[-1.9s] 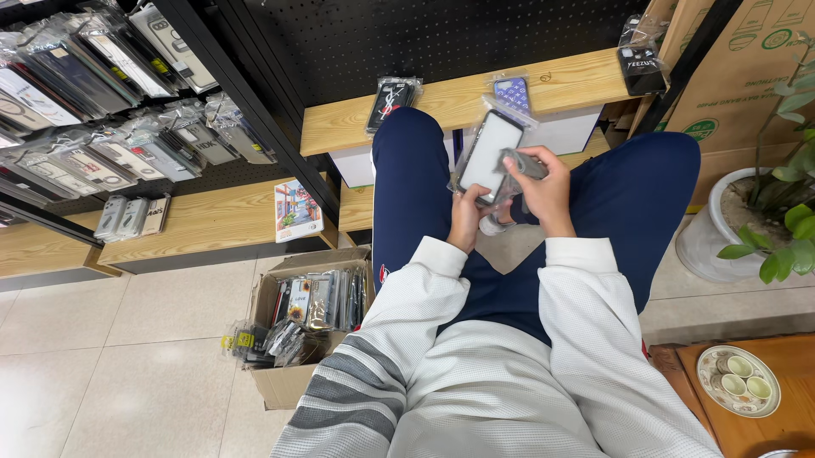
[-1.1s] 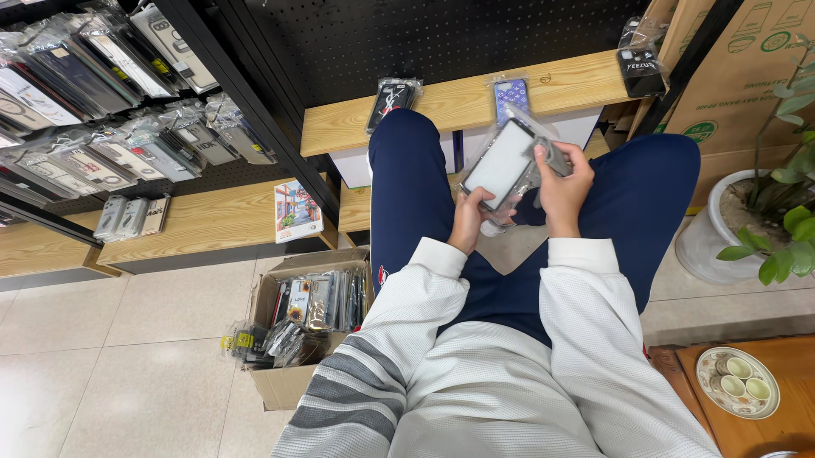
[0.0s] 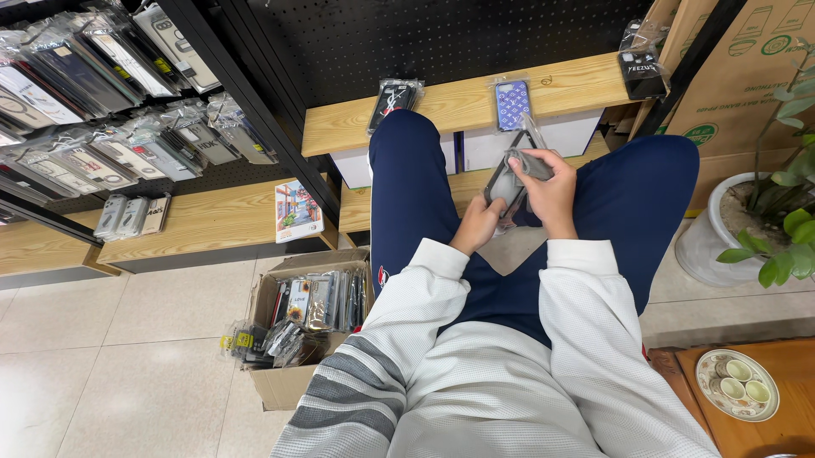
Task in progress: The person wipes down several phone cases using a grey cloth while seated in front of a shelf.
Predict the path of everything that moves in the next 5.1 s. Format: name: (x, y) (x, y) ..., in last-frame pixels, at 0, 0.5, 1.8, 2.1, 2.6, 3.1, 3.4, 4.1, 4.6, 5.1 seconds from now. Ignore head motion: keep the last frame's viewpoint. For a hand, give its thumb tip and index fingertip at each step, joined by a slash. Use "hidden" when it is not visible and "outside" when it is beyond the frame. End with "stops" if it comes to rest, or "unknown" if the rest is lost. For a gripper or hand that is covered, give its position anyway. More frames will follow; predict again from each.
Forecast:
grey cloth: (531, 164) (532, 162) (526, 166) (536, 164) (530, 165) (527, 164) (528, 165) (510, 177) (534, 164) (506, 182)
plain black phone case in clear bag: (509, 176) (511, 176) (504, 171) (511, 178) (503, 171) (494, 176) (497, 180) (496, 183) (503, 190) (472, 169)
left hand: (507, 201)/(508, 212) (504, 205)/(507, 210) (505, 198)/(506, 185) (523, 199)/(516, 163) (508, 176)/(499, 163) (499, 183)/(455, 151) (498, 184)/(476, 168) (494, 181)/(489, 167) (505, 186)/(500, 174) (468, 171)/(465, 165)
right hand: (508, 162)/(517, 153) (510, 158)/(520, 149) (501, 164)/(512, 154) (526, 148)/(533, 143) (520, 150)/(524, 146) (507, 158)/(514, 153) (504, 161)/(516, 150) (487, 176)/(495, 164) (509, 158)/(521, 149) (488, 185)/(494, 172)

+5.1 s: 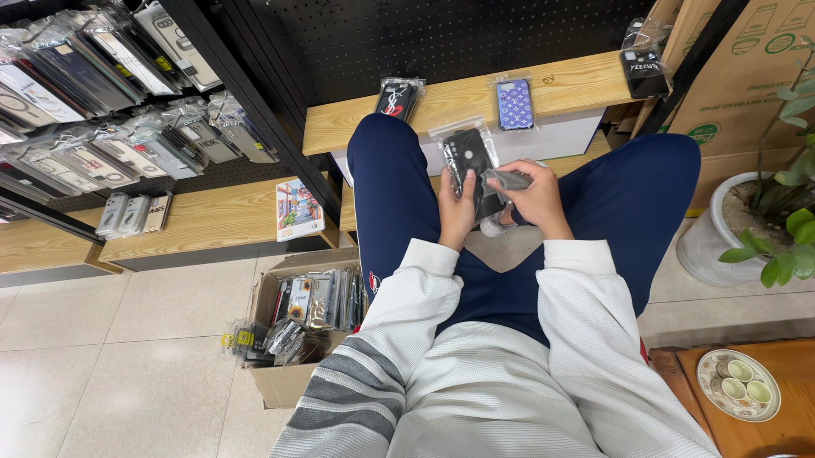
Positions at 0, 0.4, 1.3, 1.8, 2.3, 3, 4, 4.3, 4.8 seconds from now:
grey cloth: (507, 181) (529, 165) (510, 180) (515, 176) (520, 172) (533, 163) (513, 175) (497, 188) (493, 186)
plain black phone case in clear bag: (472, 168) (501, 185) (456, 161) (462, 160) (476, 161) (503, 181) (460, 162) (447, 159) (437, 162)
left hand: (468, 170)/(466, 164) (501, 177)/(489, 166) (464, 169)/(441, 150) (464, 164)/(448, 147) (476, 169)/(470, 152) (505, 184)/(500, 163) (452, 167)/(434, 153) (440, 167)/(420, 156) (429, 167)/(412, 155)
right hand: (488, 184)/(494, 171) (506, 162)/(517, 153) (493, 180)/(498, 169) (497, 175)/(504, 163) (501, 170)/(510, 161) (514, 155)/(522, 148) (492, 175)/(501, 163) (476, 194)/(482, 180) (469, 192)/(478, 181)

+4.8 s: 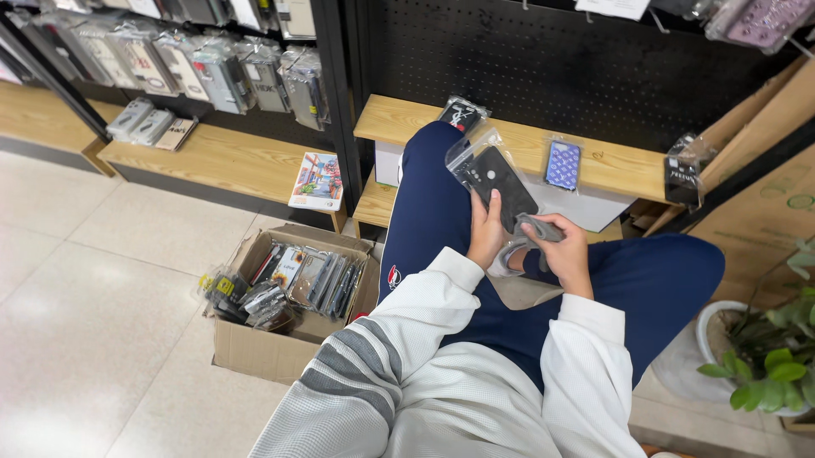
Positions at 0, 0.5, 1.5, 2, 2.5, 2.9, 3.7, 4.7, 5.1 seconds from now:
grey cloth: (541, 228) (549, 225) (576, 217) (584, 220) (543, 248) (551, 229) (559, 203) (517, 222) (516, 224)
plain black phone case in clear bag: (499, 187) (504, 186) (531, 238) (535, 235) (502, 192) (546, 180) (559, 160) stops
left hand: (492, 189)/(477, 172) (498, 187)/(486, 170) (548, 239)/(543, 224) (549, 234)/(547, 221) (509, 182)/(480, 181) (493, 201)/(489, 194) (501, 220)/(513, 216) (454, 149)/(447, 150) (462, 147)/(443, 139)
right hand: (518, 225)/(528, 218) (527, 216)/(538, 212) (563, 203)/(572, 202) (569, 208)/(581, 204) (518, 228)/(517, 237) (550, 191)/(549, 209) (566, 178)/(561, 189) (507, 212)/(516, 209) (505, 216)/(512, 212)

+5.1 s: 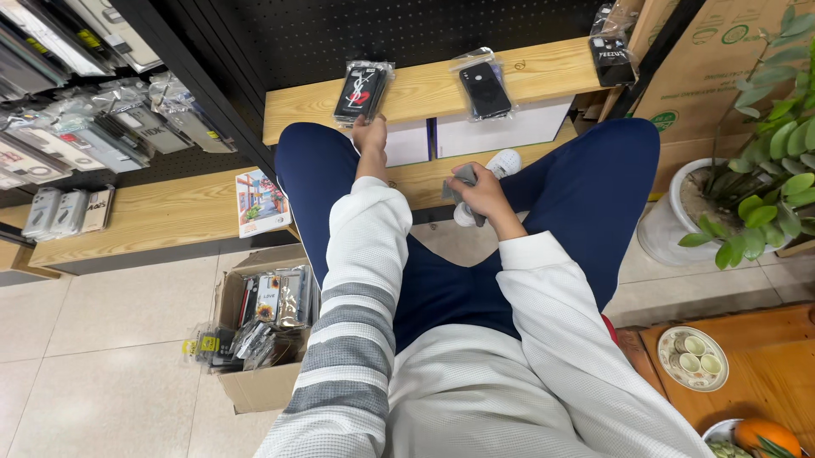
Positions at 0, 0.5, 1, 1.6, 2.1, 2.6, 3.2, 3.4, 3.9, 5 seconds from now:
grey cloth: (462, 182) (460, 184) (459, 183) (460, 183) (476, 166) (493, 152) (492, 159) (461, 182) (473, 174) (474, 177)
black YSL phone case with red heart: (362, 93) (357, 94) (357, 97) (360, 100) (378, 110) (516, 197) (571, 281) (509, 263) (463, 231) (482, 255)
left hand: (383, 116)/(362, 115) (389, 115)/(362, 116) (376, 117)/(359, 121) (356, 117)/(352, 126) (403, 116)/(384, 120) (451, 190)/(433, 163) (454, 171)/(457, 159) (414, 166)/(427, 160) (415, 170)/(445, 175) (429, 162)/(462, 175)
right hand: (447, 178)/(453, 170) (445, 181)/(452, 172) (447, 181)/(452, 173) (446, 181)/(452, 173) (462, 161)/(468, 154) (473, 149)/(481, 141) (472, 156)/(480, 143) (443, 195)/(443, 176) (448, 179)/(452, 164) (448, 182)/(451, 167)

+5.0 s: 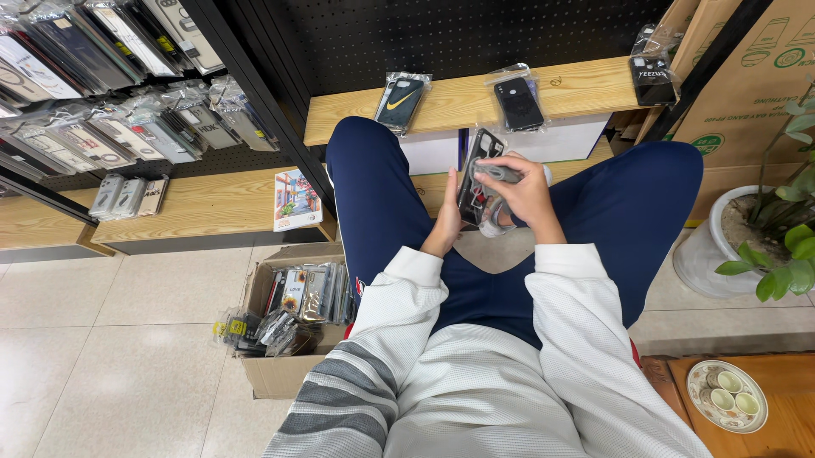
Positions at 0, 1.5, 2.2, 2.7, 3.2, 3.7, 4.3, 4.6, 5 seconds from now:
grey cloth: (498, 173) (483, 187) (481, 192) (479, 190) (485, 184) (518, 154) (542, 153) stops
black YSL phone case with red heart: (480, 177) (477, 173) (467, 169) (460, 164) (455, 165) (477, 171) (495, 174) stops
left hand: (457, 156)/(488, 174) (456, 169)/(480, 196) (428, 162)/(462, 160) (443, 168)/(446, 163) (446, 163)/(447, 160) (459, 170)/(474, 171) (509, 182)/(501, 182) (504, 191)/(502, 175) (506, 197)/(502, 175)
right hand: (473, 176)/(477, 162) (464, 195)/(464, 181) (458, 200)/(460, 185) (461, 197)/(462, 181) (464, 191)/(467, 174) (499, 149)/(507, 139) (534, 138)/(540, 137) (531, 137)/(538, 135) (528, 142)/(532, 140)

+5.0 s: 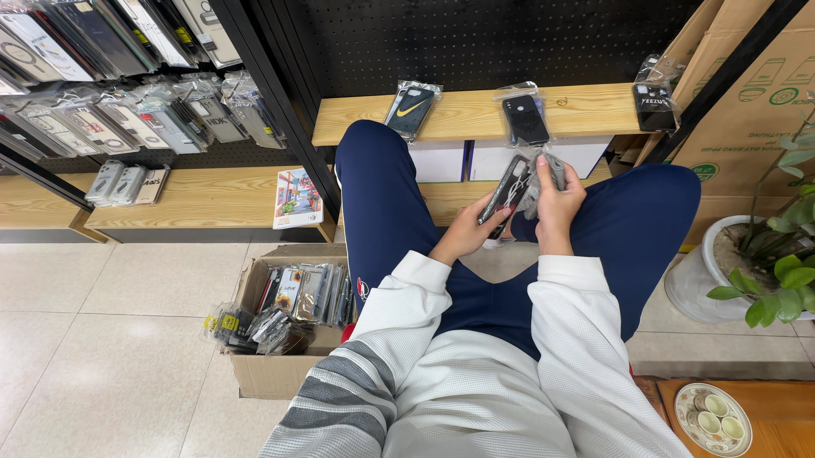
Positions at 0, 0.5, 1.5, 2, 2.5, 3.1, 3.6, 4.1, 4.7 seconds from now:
grey cloth: (548, 173) (513, 181) (520, 178) (517, 180) (521, 178) (526, 178) (521, 181) (510, 187) (490, 197)
black YSL phone case with red heart: (507, 193) (476, 177) (482, 178) (492, 188) (489, 194) (493, 215) (494, 216) (496, 205) (488, 189)
left hand: (514, 210)/(511, 189) (480, 177)/(477, 170) (480, 181)/(479, 173) (484, 174)/(503, 189) (485, 170)/(500, 187) (491, 176)/(509, 199) (484, 181)/(512, 191) (477, 174)/(495, 184) (455, 175)/(466, 185)
right hand: (538, 159)/(542, 157) (492, 174)/(499, 165) (498, 169)/(506, 162) (493, 177)/(501, 166) (499, 173)/(507, 163) (505, 172)/(514, 162) (499, 178)/(507, 166) (488, 183)/(495, 171) (474, 198)/(477, 183)

